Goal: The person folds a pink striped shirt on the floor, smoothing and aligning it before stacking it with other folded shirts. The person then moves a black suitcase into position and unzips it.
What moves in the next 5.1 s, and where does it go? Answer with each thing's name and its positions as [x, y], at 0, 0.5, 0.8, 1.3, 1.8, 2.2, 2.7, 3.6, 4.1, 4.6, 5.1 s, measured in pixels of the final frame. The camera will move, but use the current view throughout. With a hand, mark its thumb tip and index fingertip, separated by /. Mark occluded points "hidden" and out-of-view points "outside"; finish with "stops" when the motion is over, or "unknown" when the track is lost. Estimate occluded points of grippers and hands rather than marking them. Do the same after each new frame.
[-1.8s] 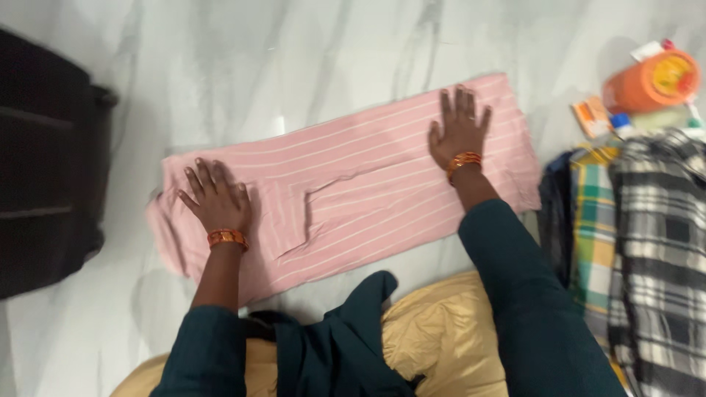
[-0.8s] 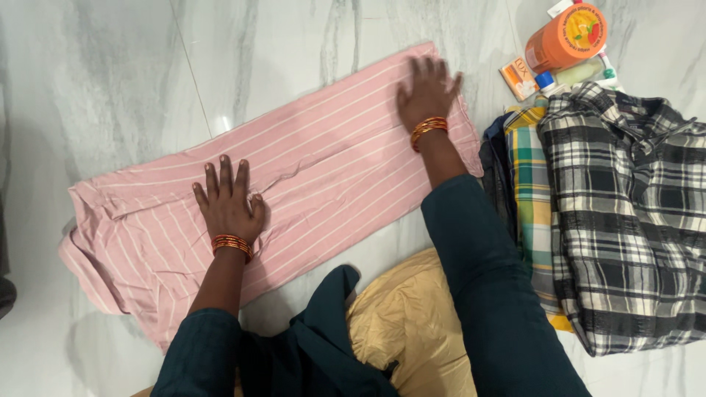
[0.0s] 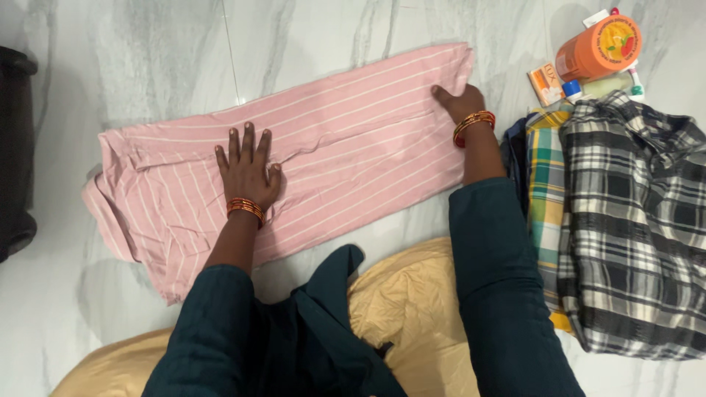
pink striped shirt: [298, 163] [342, 162] [342, 173] [271, 189] [242, 186] [245, 183] [243, 181] [264, 193] [267, 200] [272, 214] [273, 206]
left hand: [275, 166]/[266, 131] [358, 188]/[352, 144] [376, 167]/[364, 128] [210, 166]/[254, 166] [160, 169]/[180, 161] [197, 179]/[171, 172] [168, 206]/[125, 186] [265, 257]/[260, 250] [263, 277]/[259, 258] [256, 281]/[253, 268] [247, 205]/[232, 177]
right hand: [434, 91]/[450, 92] [490, 55]/[503, 58] [455, 58]/[478, 52] [235, 188]/[239, 165] [162, 208]/[155, 168] [218, 257]/[216, 215] [240, 244]/[238, 218] [292, 262]/[289, 218] [334, 262]/[358, 214] [324, 264]/[365, 223] [243, 205]/[239, 171]

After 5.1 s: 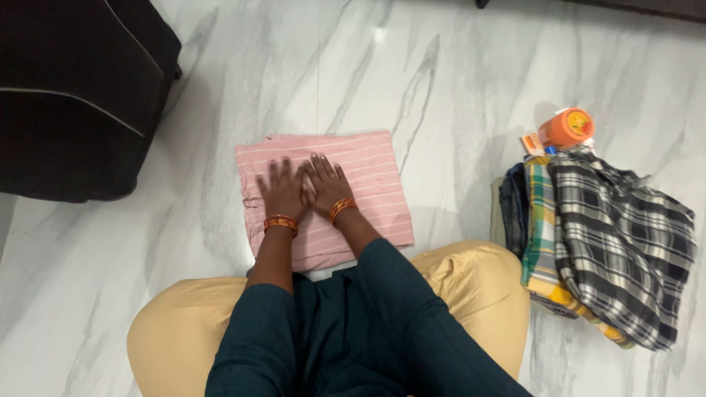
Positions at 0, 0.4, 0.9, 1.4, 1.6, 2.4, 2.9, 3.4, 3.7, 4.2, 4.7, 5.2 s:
pink striped shirt: [325, 198] [325, 198] [325, 198] [321, 197] [308, 207] [353, 227] [483, 279] outside [674, 267] [661, 275] [668, 268] [674, 303]
left hand: [307, 188]/[302, 164] [307, 188]/[290, 164] [313, 217]/[293, 186] [344, 204]/[333, 190] [342, 193]/[342, 193] [336, 239]/[347, 226] [462, 345]/[464, 306] [673, 300]/[658, 287] [635, 304]/[621, 306] [649, 351]/[640, 348] [606, 361]/[608, 330] [221, 226]/[174, 186]
right hand: [304, 187]/[307, 162] [377, 159]/[388, 136] [373, 200]/[388, 175] [378, 186]/[385, 172] [353, 208]/[356, 183] [348, 255]/[329, 254] [517, 246]/[483, 233] outside/[674, 230] outside/[701, 241] outside/[696, 285] outside [447, 218]/[461, 178]

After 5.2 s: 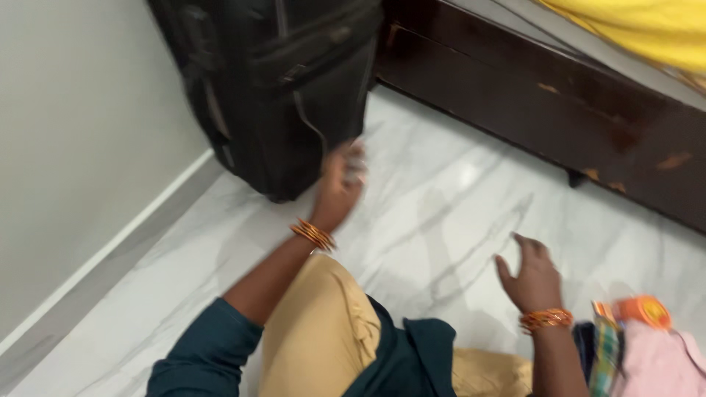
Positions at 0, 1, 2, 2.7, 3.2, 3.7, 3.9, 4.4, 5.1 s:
black suitcase: [281, 83] [310, 61] [361, 85] [482, 130] [572, 161] [556, 170] [554, 162] [523, 136] [417, 123]
left hand: [361, 179]/[356, 143] [278, 110]/[245, 96] [359, 181]/[333, 164] [458, 259]/[437, 217] [569, 191]/[561, 171] [703, 103]/[696, 47] [676, 73]/[696, 52] [636, 17]/[652, 10] [338, 43]/[364, 26]
right hand: [497, 258]/[516, 234] [281, 24]/outside [416, 106]/[439, 102] [570, 181]/[606, 160] [673, 230]/outside [578, 261]/[619, 263] [505, 249]/[531, 248] [468, 232]/[457, 224] [388, 240]/[402, 230]

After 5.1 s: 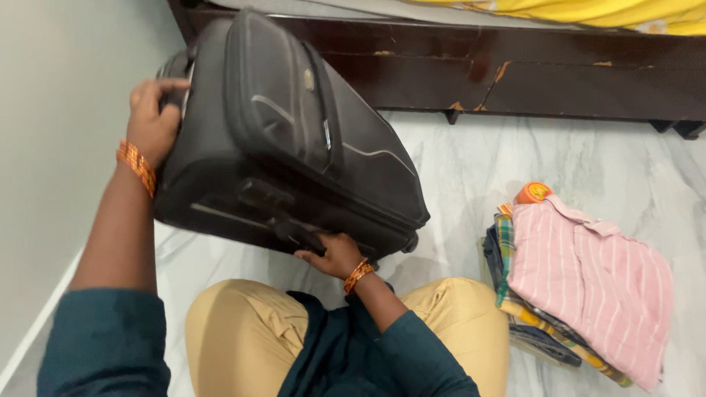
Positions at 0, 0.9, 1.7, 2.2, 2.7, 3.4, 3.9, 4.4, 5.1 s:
black suitcase: [292, 149] [319, 192] [311, 200] [319, 198] [309, 194] [315, 189] [327, 184] [327, 187] [304, 205]
left hand: [169, 112]/[187, 91] [192, 212]/[206, 208] [181, 228]/[197, 232] [262, 242]/[232, 230] [222, 212]/[200, 200] [395, 158]/[373, 161] [418, 180]/[398, 174] [410, 155]/[392, 162] [227, 171]/[197, 165]
right hand: [297, 257]/[311, 243] [316, 290]/[329, 279] [318, 278]/[320, 274] [400, 201]/[421, 205] [371, 237]/[408, 219] [344, 266]/[384, 236] [346, 266]/[386, 234] [345, 263]/[381, 233] [328, 293]/[326, 256]

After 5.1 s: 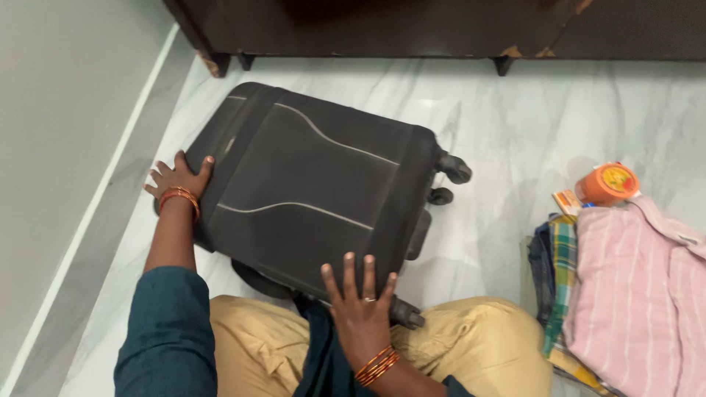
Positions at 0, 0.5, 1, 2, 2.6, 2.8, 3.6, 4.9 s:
black suitcase: [303, 193] [308, 178] [318, 175] [328, 189] [359, 174] [330, 177] [318, 181] [340, 172]
left hand: [214, 156]/[183, 151] [193, 179]/[180, 193] [225, 220]/[221, 234] [331, 301]/[318, 313] [225, 191]/[229, 178] [245, 195]/[246, 173] [240, 194]/[249, 193] [257, 226]/[261, 228]
right hand: [334, 304]/[326, 265] [365, 277]/[367, 227] [430, 227]/[429, 161] [401, 214]/[397, 190] [409, 199]/[407, 179] [399, 198]/[403, 178] [246, 198]/[237, 175] [263, 184]/[256, 163]

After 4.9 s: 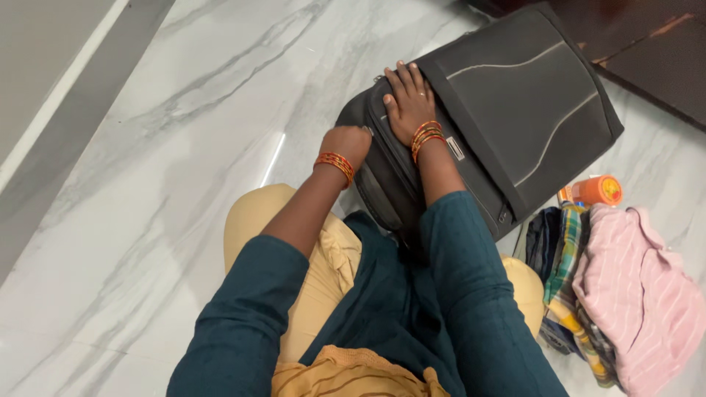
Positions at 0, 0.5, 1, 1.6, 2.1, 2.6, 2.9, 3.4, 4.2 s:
black suitcase: [483, 127] [511, 134] [501, 156] [492, 156] [497, 157] [494, 160] [493, 162] [490, 160] [471, 126]
left hand: [360, 139]/[359, 143] [419, 221]/[413, 213] [413, 181]/[404, 194] [420, 193]/[415, 204] [424, 195]/[409, 200] [427, 194]/[412, 198] [418, 194]/[406, 201] [432, 252]/[409, 208] [397, 219]/[370, 153]
right hand: [389, 99]/[388, 72] [401, 117]/[399, 86] [415, 238]/[414, 215] [406, 217]/[408, 220] [430, 254]/[433, 242] [469, 281]/[471, 271] [489, 277]/[491, 266] [504, 254]/[505, 249] [464, 216]/[462, 204]

